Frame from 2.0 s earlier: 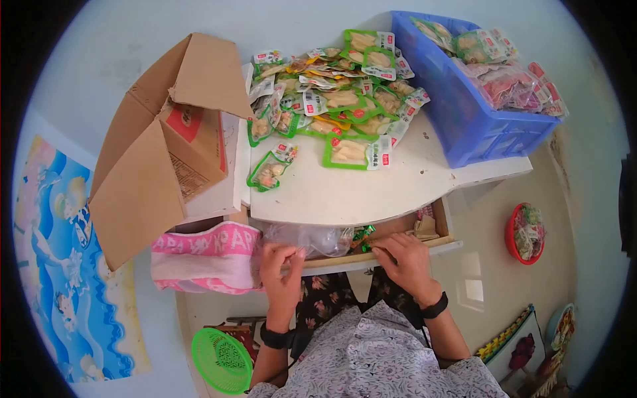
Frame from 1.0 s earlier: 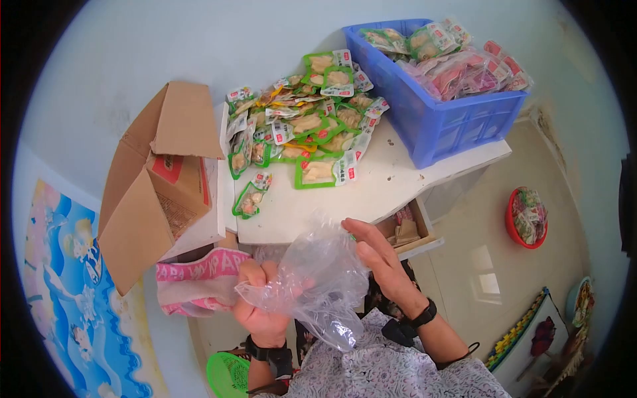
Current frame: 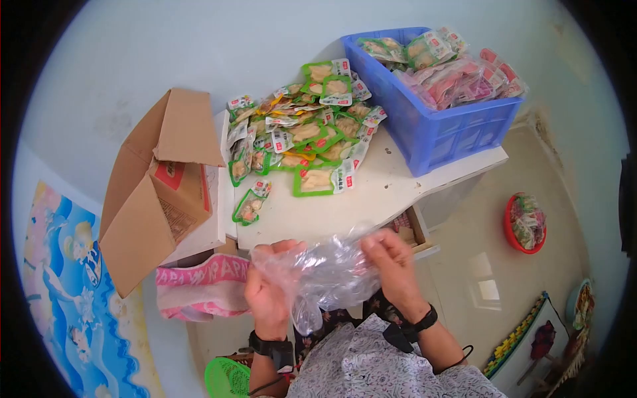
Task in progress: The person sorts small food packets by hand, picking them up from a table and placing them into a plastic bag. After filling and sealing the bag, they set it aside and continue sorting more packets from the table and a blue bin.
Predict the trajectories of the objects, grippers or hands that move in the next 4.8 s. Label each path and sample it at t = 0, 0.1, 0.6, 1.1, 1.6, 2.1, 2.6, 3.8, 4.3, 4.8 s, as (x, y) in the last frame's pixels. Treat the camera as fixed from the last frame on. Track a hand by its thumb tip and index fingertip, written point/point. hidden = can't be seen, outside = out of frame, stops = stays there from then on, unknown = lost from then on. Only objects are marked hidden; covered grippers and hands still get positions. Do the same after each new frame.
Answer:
clear zip bag: (323, 271) (336, 261) (344, 257) (292, 261) (303, 211) (289, 204) (286, 204) (293, 204) (320, 204) (324, 191)
crumpled clear plastic bags: (309, 279) (316, 274) (319, 273) (216, 267) (270, 268) stops
green snack packet: (322, 179) (322, 179) (322, 179) (322, 179) (322, 179) (322, 179) (317, 181) (374, 178) (388, 229) (331, 194)
left hand: (247, 262)/(271, 246) (255, 257)/(278, 235) (293, 252)/(271, 227) (203, 260)/(169, 243) (330, 225)/(304, 194) (329, 229)/(320, 221) (316, 229)/(314, 225) (320, 226)/(316, 224) (352, 228)/(350, 227) (349, 223)/(345, 221)
right hand: (367, 241)/(362, 242) (385, 234)/(379, 233) (398, 215)/(396, 219) (339, 269)/(331, 257) (354, 245)/(353, 238) (354, 222)/(352, 215) (334, 183)/(346, 149) (380, 182)/(382, 177) (400, 231)/(396, 229) (369, 212)/(375, 188)

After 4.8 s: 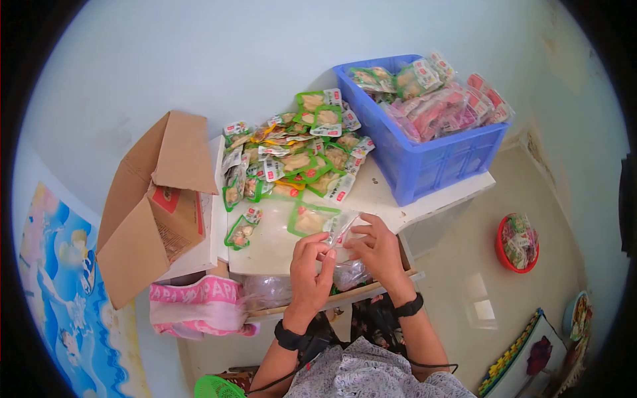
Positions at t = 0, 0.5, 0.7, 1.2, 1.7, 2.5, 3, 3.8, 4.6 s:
clear zip bag: (311, 221) (295, 211) (291, 211) (290, 216) (295, 228) (300, 241) (307, 243) (313, 240) (281, 240)
green snack packet: (318, 223) (303, 218) (301, 219) (301, 221) (299, 220) (286, 230) (298, 227) (298, 229) (270, 228)
green snack packet: (331, 184) (331, 184) (333, 183) (346, 183) (360, 246) (322, 255) (311, 256) (301, 262) (284, 258)
left hand: (333, 252)/(330, 250) (321, 251)/(318, 249) (321, 253)/(319, 250) (320, 252)/(317, 251) (324, 251)/(321, 249) (304, 258)/(297, 246) (306, 253)/(303, 240) (286, 252)/(263, 230) (266, 266)/(242, 248)
right hand: (354, 241)/(360, 218) (354, 191)/(364, 184) (343, 193)/(358, 182) (356, 184)/(363, 183) (382, 250)/(389, 249) (325, 253)/(331, 243) (319, 252)/(321, 241) (363, 215)/(370, 206) (260, 219)/(230, 195)

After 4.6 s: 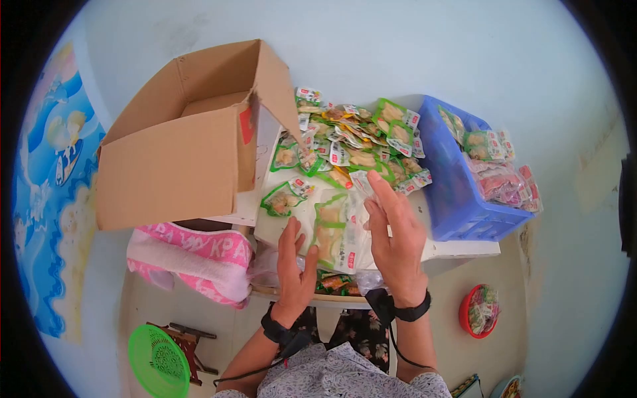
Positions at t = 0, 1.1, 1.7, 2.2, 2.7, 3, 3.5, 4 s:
clear zip bag: (346, 229) (360, 247) (358, 227) (373, 232) (367, 229) (368, 231) (382, 232) (382, 232)
green snack packet: (336, 212) (347, 227) (344, 209) (359, 212) (358, 211) (355, 211) (376, 220) (376, 220)
green snack packet: (334, 247) (351, 260) (346, 244) (350, 245) (359, 244) (355, 244) (372, 253) (372, 253)
green snack packet: (355, 157) (355, 157) (355, 157) (355, 157) (363, 156) (386, 169) (385, 296) (437, 286)
left hand: (314, 248)/(294, 219) (328, 277)/(341, 248) (342, 274)/(341, 228) (358, 210)/(356, 186) (344, 158)/(346, 153) (368, 178)/(372, 178) (398, 290)/(403, 290) (409, 249)/(395, 234)
right hand: (374, 205)/(377, 170) (385, 238)/(381, 228) (372, 252)/(371, 248) (419, 237)/(420, 232) (416, 234)/(419, 229) (417, 234)/(417, 230) (409, 277)/(395, 271) (456, 286)/(454, 285)

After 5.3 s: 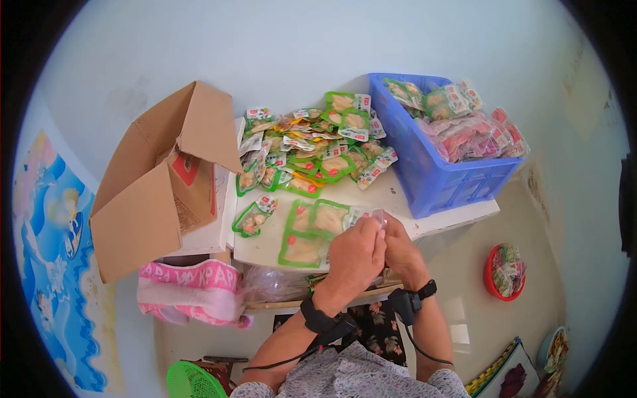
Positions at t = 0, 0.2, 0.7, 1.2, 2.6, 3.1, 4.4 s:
clear zip bag: (330, 235) (326, 235) (325, 234) (339, 229) (361, 216) (361, 216) (329, 233)
green snack packet: (304, 251) (301, 250) (318, 251) (317, 247) hidden (332, 256) (290, 248)
green snack packet: (340, 219) (319, 220) (307, 216) (325, 209) (335, 214) (335, 214) (312, 216)
green snack packet: (335, 163) (335, 163) (335, 163) (335, 163) (345, 242) (414, 248) (325, 244)
left hand: (382, 231)/(375, 229) (375, 234)/(370, 228) (317, 249)/(307, 231) (316, 202)/(308, 191) (325, 237)/(333, 226) (342, 247)/(341, 232) (357, 250)/(354, 236)
right hand: (366, 229)/(361, 220) (359, 227)/(353, 218) (343, 225)/(345, 222) (389, 213)/(382, 210) (406, 227)/(386, 225) (432, 252)/(428, 245) (359, 244)/(358, 250)

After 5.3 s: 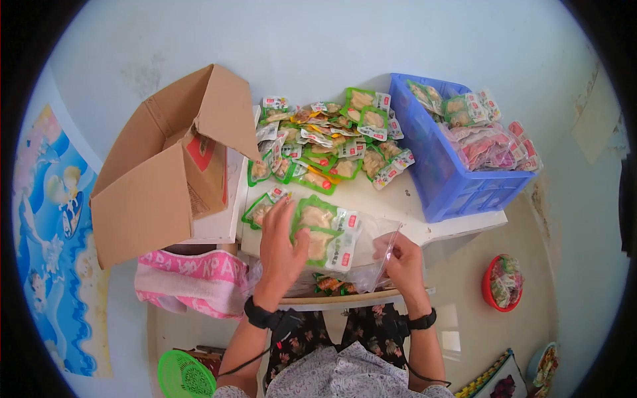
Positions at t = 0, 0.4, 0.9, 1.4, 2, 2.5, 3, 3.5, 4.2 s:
clear zip bag: (343, 241) (363, 241) (379, 234) (413, 248) (413, 248) (394, 249) (390, 250) (348, 241) (335, 241)
green snack packet: (324, 217) (343, 217) (344, 215) (349, 223) (349, 223) (355, 223) (355, 223) (313, 218) hidden
green snack packet: (346, 164) (346, 164) (358, 146) (388, 255) (431, 260) (430, 263) (396, 255) (348, 225) (329, 220)
left hand: (303, 231)/(291, 202) (340, 183)/(336, 166) (350, 156)/(348, 151) (341, 261)/(373, 246) (355, 267)/(348, 235) (374, 265)/(373, 258) (379, 262)/(380, 258) (386, 259)/(385, 253) (323, 257)/(294, 212)
right hand: (377, 244)/(376, 245) (393, 230)/(390, 230) (399, 226)/(395, 227) (444, 236)/(406, 236) (458, 260)/(451, 249) (455, 269)/(449, 259) (418, 255)/(411, 249) (370, 226)/(368, 224) (361, 228)/(369, 225)

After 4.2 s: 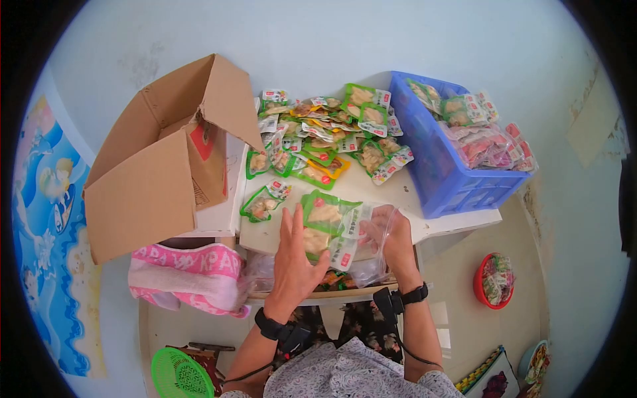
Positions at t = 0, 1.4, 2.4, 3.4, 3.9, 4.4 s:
clear zip bag: (343, 234) (375, 225) (375, 225) (355, 235) (351, 232) (343, 232)
green snack packet: (321, 245) (347, 239) (347, 239) (331, 248) hidden hidden
green snack packet: (312, 173) (321, 161) (385, 303) (405, 248) (349, 245) (331, 239)
left hand: (326, 251)/(298, 205) (305, 169)/(307, 166) (387, 276)/(397, 270) (389, 260)/(386, 257) (358, 255)/(354, 234) (304, 238)/(282, 215)
right hand: (362, 223)/(371, 220) (423, 240)/(420, 235) (400, 276)/(386, 275) (424, 254)/(420, 251) (377, 248)/(373, 249) (355, 244)/(355, 255)

